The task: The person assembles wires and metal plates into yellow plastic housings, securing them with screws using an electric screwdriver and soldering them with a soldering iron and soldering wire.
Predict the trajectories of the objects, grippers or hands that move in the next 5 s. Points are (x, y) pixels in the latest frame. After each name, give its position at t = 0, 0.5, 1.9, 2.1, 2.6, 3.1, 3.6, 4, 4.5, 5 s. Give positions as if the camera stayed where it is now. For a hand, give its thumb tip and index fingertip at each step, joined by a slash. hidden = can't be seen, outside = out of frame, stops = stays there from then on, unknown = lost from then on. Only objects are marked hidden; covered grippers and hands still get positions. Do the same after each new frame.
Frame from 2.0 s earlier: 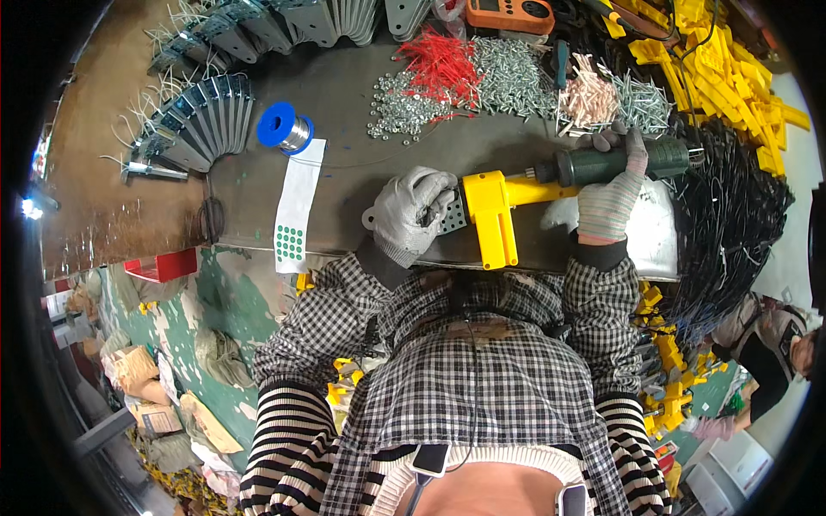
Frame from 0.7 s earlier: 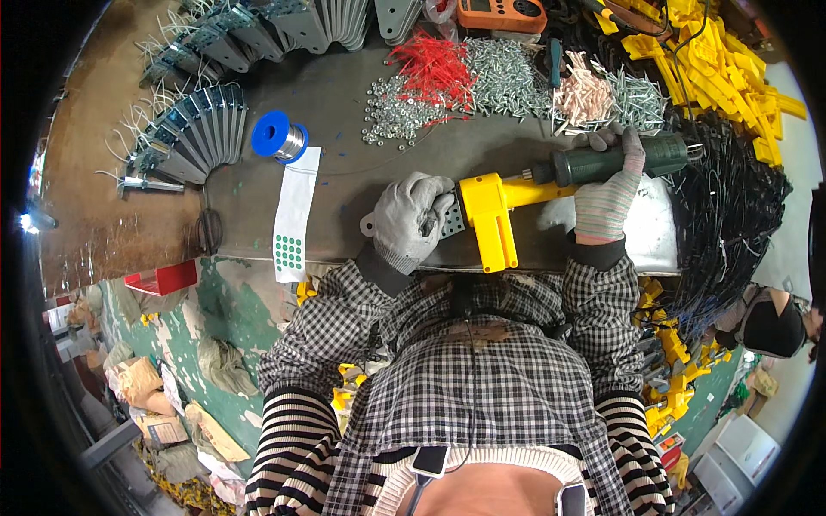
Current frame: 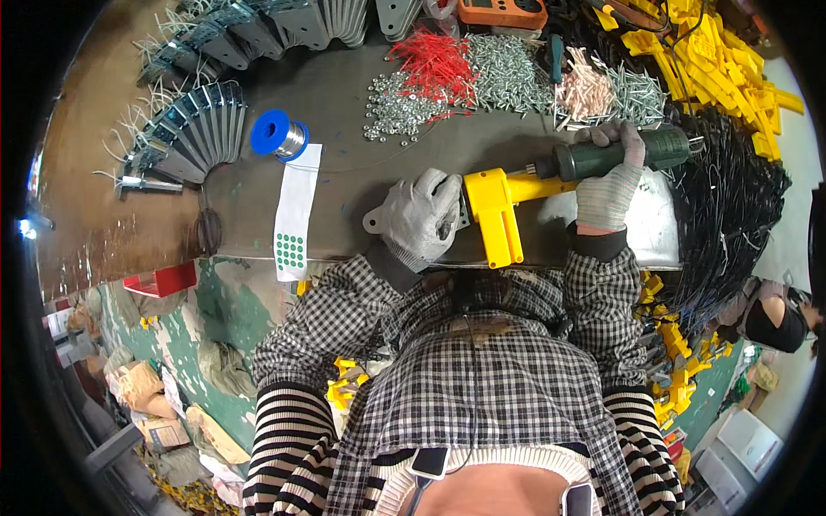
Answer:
dark green electric screwdriver: (617, 155) (639, 170) (621, 183) (619, 184) (620, 184) (639, 180) (734, 150) (729, 169) stops
assembled yellow tool with metal plate and cord: (490, 208) (488, 200) (487, 202) (487, 201) (486, 202) (479, 201) (473, 199) (437, 176) (390, 169) (391, 154)
left hand: (445, 202)/(455, 180) (394, 140)/(395, 139) (453, 217)/(452, 207) (454, 217)/(450, 208) (452, 227)/(454, 205) (445, 227)/(452, 198) (435, 226)/(415, 169) (396, 217)/(375, 183) (365, 227)/(339, 195) (293, 277)/(299, 267)
right hand: (628, 127)/(620, 127) (658, 143)/(644, 130) (642, 159)/(625, 148) (638, 157)/(627, 154) (638, 161)/(624, 155) (635, 151)/(620, 148) (728, 174)/(746, 172) (656, 100)/(666, 87) outside (396, 53)/(381, 41)

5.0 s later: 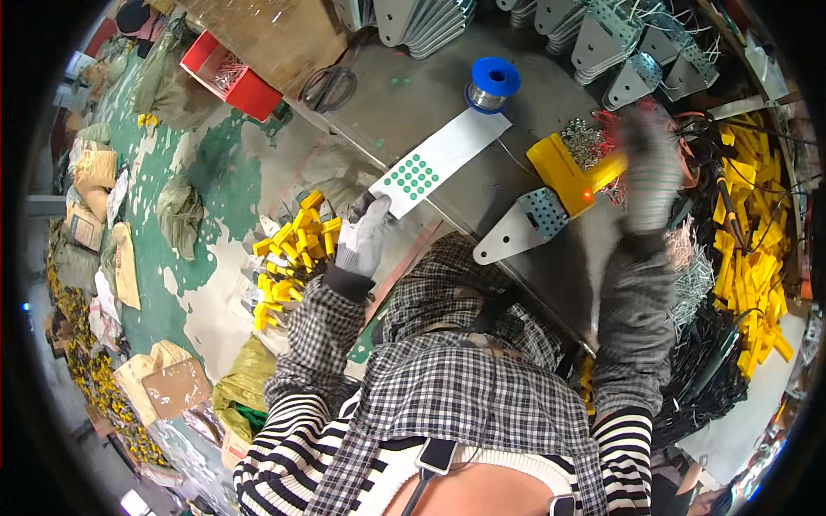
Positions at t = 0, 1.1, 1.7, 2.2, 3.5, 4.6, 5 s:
assembled yellow tool with metal plate and cord: (568, 184) (564, 187) (524, 188) (288, 294) hidden hidden hidden
perforated metal plate with white wires: hidden hidden hidden hidden (593, 264) (624, 296) (603, 278)
left hand: (379, 195)/(387, 191) (531, 251)/(537, 232) (551, 199)/(571, 154) (321, 305)/(320, 302) (567, 284)/(582, 233) (613, 292)/(621, 266) (578, 294)/(626, 257)
right hand: (639, 136)/(635, 118) (619, 185)/(615, 169) (690, 137)/(689, 125) (405, 302)/(394, 297) (677, 211)/(681, 215) (618, 311)/(628, 310) (606, 314)/(616, 300)

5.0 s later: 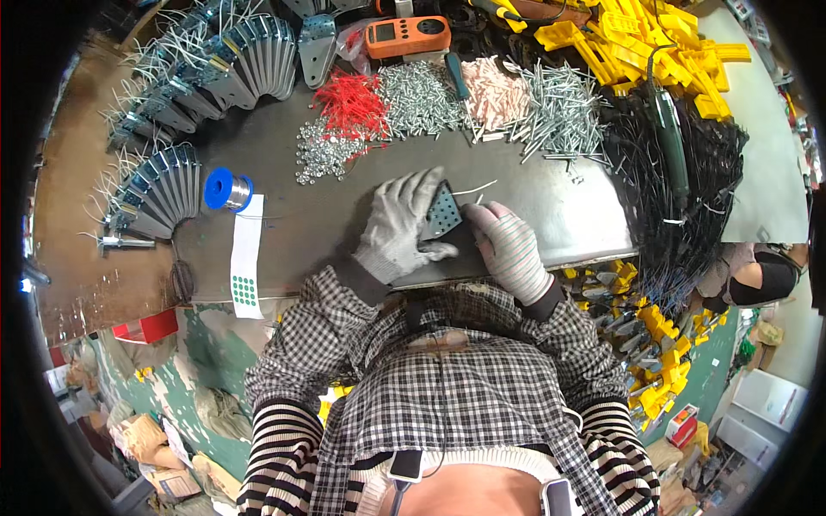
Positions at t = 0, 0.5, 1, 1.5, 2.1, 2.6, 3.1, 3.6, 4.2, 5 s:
perforated metal plate with white wires: (439, 213) (429, 225) (435, 227) (435, 227) (435, 227) (435, 227) (425, 222) (420, 234) (420, 237) (413, 228)
yellow plastic housing: hidden hidden hidden (503, 142) (475, 138) (475, 146) (504, 157) (475, 210) stops
left hand: (441, 243)/(439, 174) (468, 236)/(461, 192) (545, 44)/(548, 27) (460, 143)/(457, 122) (448, 157)/(441, 130) (469, 173)/(452, 134) (474, 231)/(452, 160) (459, 252)/(446, 192) (466, 257)/(446, 200) (464, 250)/(491, 181)
right hand: (483, 231)/(475, 214) (567, 170)/(566, 159) (572, 164)/(576, 154) (565, 151)/(563, 146) (534, 144)/(533, 134) (512, 124)/(514, 122) (545, 165)/(531, 146) (513, 224)/(501, 196) (509, 236)/(496, 203) (511, 230)/(502, 207)

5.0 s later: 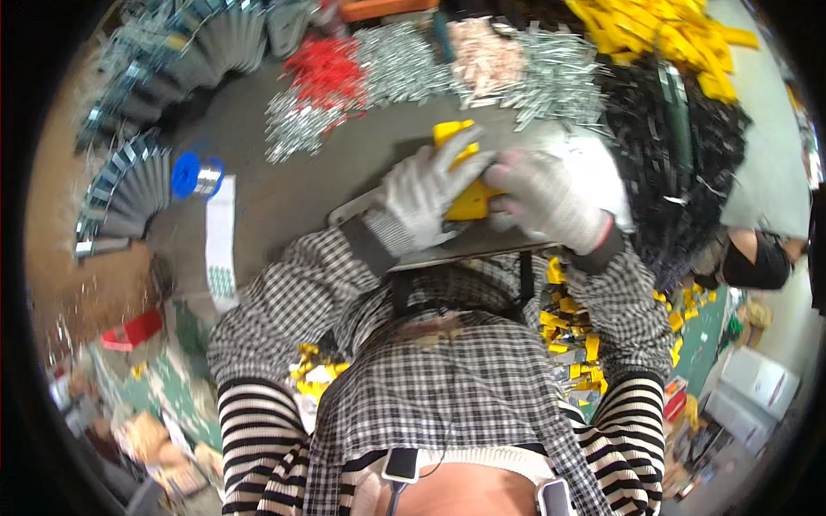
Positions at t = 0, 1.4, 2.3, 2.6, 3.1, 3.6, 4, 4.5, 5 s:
dark green electric screwdriver: (676, 129) (591, 161) (588, 159) (588, 160) (583, 162) stops
yellow plastic housing: (467, 184) (458, 188) (450, 188) stops
left hand: (451, 228)/(480, 152) (451, 221)/(473, 164) (254, 173)/(264, 161) (287, 166)/(286, 157) (409, 200)/(408, 185) (407, 198)/(407, 185) (410, 199)/(408, 186) (404, 198)/(402, 185) (408, 199)/(399, 192)
right hand: (503, 207)/(493, 182) (616, 130)/(614, 130) (624, 128)/(608, 126) (620, 131)/(611, 129) (614, 133)/(613, 129) (619, 138)/(604, 140) (615, 142)/(600, 143) (615, 140)/(622, 134) (615, 142)/(621, 137)

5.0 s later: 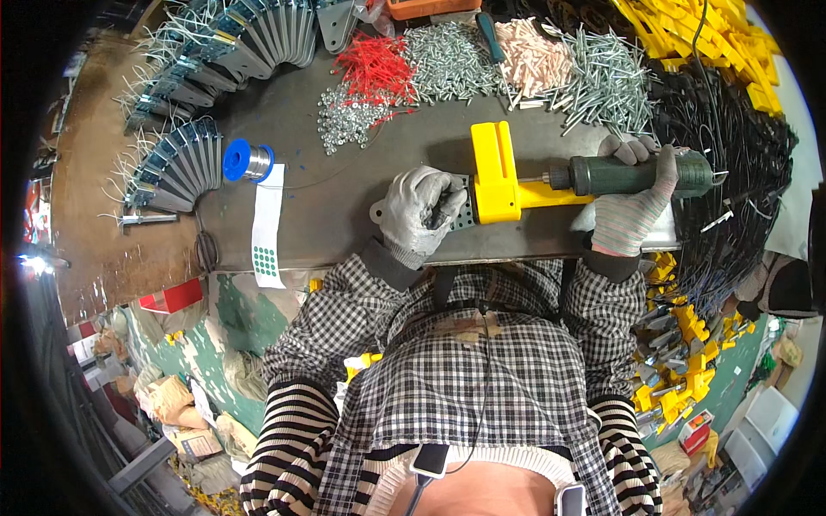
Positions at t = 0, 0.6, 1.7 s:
left hand: (459, 195)/(449, 186) (482, 228)/(465, 176) (491, 227)/(466, 179)
right hand: (665, 152)/(672, 148) (666, 147)/(669, 141) (663, 142)/(646, 137)

